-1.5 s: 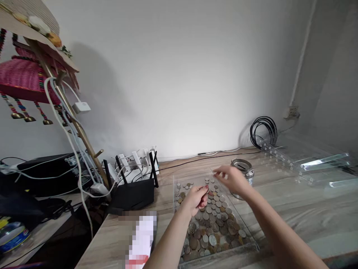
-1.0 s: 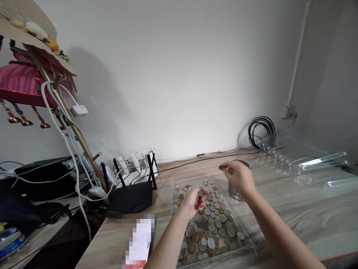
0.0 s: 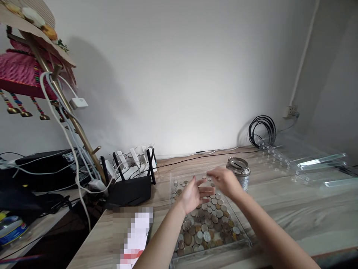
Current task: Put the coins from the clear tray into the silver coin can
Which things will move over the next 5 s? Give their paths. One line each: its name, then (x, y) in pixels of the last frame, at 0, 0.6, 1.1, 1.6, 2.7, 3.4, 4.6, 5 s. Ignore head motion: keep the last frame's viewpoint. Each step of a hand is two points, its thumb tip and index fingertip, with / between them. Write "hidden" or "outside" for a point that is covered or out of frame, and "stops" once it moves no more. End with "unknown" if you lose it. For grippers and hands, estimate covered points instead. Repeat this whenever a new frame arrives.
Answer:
left hand: (197, 177)/(209, 182) (202, 187)/(203, 186) (204, 212)/(199, 197) (213, 245)/(208, 222) (198, 255)/(202, 249) unknown
right hand: (214, 175)/(208, 176) (235, 160)/(231, 156) (203, 206)/(198, 195) (224, 238)/(219, 220) (242, 247)/(235, 242) (219, 231)/(216, 229) (233, 242)/(229, 240) (233, 243)/(232, 242)

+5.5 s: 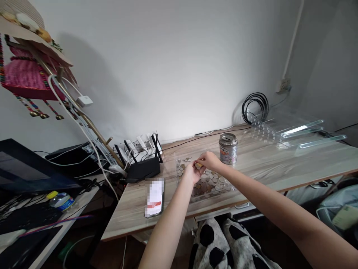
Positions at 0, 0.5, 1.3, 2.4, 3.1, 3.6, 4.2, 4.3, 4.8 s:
handful of mixed coins: (198, 166) (194, 161) (193, 164) (194, 166) (188, 164) (190, 164) hidden hidden hidden
left hand: (197, 161)/(199, 160) (194, 157)/(196, 155) (194, 160)/(195, 159) (197, 160)/(201, 159) (190, 157)/(194, 154) (192, 160)/(195, 156) (188, 152)/(197, 156) (188, 152)/(198, 156) (191, 157)/(194, 157)
right hand: (196, 161)/(199, 165) (227, 134)/(226, 134) (201, 152)/(200, 152) (218, 138)/(218, 138) (195, 166)/(194, 165) (228, 135)/(229, 136) (193, 162)/(194, 164) (195, 158)/(196, 161) (217, 139)/(217, 139)

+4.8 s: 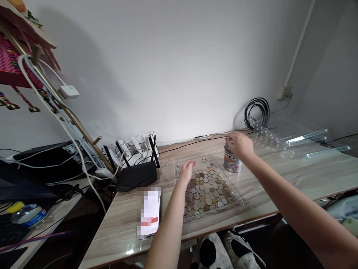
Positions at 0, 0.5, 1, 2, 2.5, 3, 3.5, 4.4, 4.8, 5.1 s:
handful of silver coins: hidden hidden hidden hidden hidden hidden (190, 185) (180, 186) (179, 187) (180, 182)
left hand: (194, 163)/(197, 164) (197, 185)/(195, 179) (198, 194)/(197, 190) (196, 206)/(198, 204) (199, 213)/(202, 211) (199, 214)/(202, 213) (191, 179)/(192, 180) (179, 182)/(181, 180) (178, 183)/(180, 181) (178, 177)/(181, 175)
right hand: (224, 144)/(223, 144) (203, 185)/(198, 177) (208, 199)/(208, 195) (207, 212)/(203, 209) (208, 214)/(204, 211) (211, 216)/(207, 212) (192, 177)/(190, 176) (195, 215)/(188, 208) (197, 216)/(190, 212) (198, 201)/(195, 197)

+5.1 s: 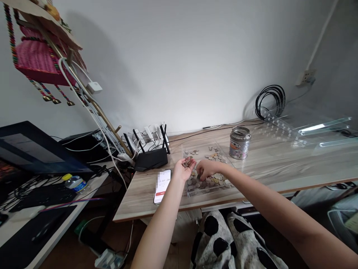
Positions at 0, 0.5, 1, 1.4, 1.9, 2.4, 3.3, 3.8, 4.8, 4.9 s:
handful of silver coins: (187, 163) (200, 151) (200, 154) (200, 155) (202, 157) (204, 158) (201, 156) stops
left hand: (186, 159)/(188, 157) (199, 148)/(201, 146) (201, 151)/(203, 150) (203, 147)/(203, 152) (206, 151)/(206, 153) (209, 153)/(208, 155) (203, 154)/(207, 151) (204, 151)/(204, 147) (206, 153)/(207, 148) (206, 153)/(208, 149)
right hand: (202, 179)/(200, 175) (201, 143)/(201, 148) (240, 129)/(240, 131) (215, 138)/(216, 140) (207, 152)/(205, 152) (230, 130)/(227, 129) (238, 128)/(237, 128) (205, 152)/(204, 153) (207, 149)/(204, 151) (210, 145)/(207, 146)

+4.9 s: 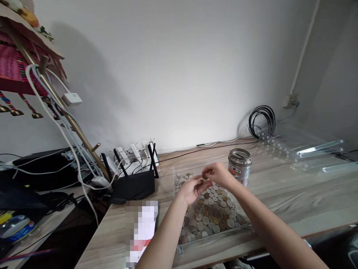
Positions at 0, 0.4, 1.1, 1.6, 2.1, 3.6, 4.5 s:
left hand: (203, 182)/(206, 176) (201, 182)/(204, 177) (201, 185)/(204, 179) (194, 173)/(198, 177) (197, 176)/(204, 177) (202, 175)/(201, 180) (195, 173)/(203, 176)
right hand: (209, 171)/(205, 172) (240, 152)/(238, 152) (238, 151)/(236, 151) (204, 178)/(202, 179) (217, 161)/(215, 162) (202, 177)/(199, 178) (210, 171)/(207, 170)

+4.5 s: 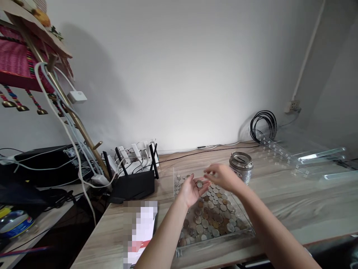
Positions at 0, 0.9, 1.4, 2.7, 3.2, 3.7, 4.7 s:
left hand: (195, 174)/(204, 178) (192, 172)/(203, 177) (198, 173)/(207, 176) (189, 176)/(192, 174) (196, 182)/(198, 180) (200, 188)/(202, 187) (202, 188)/(203, 189)
right hand: (211, 174)/(208, 172) (214, 170)/(211, 171) (239, 154)/(239, 156) (211, 189)/(206, 185) (207, 194)/(202, 189) (209, 200)/(205, 195) (217, 219)/(209, 210)

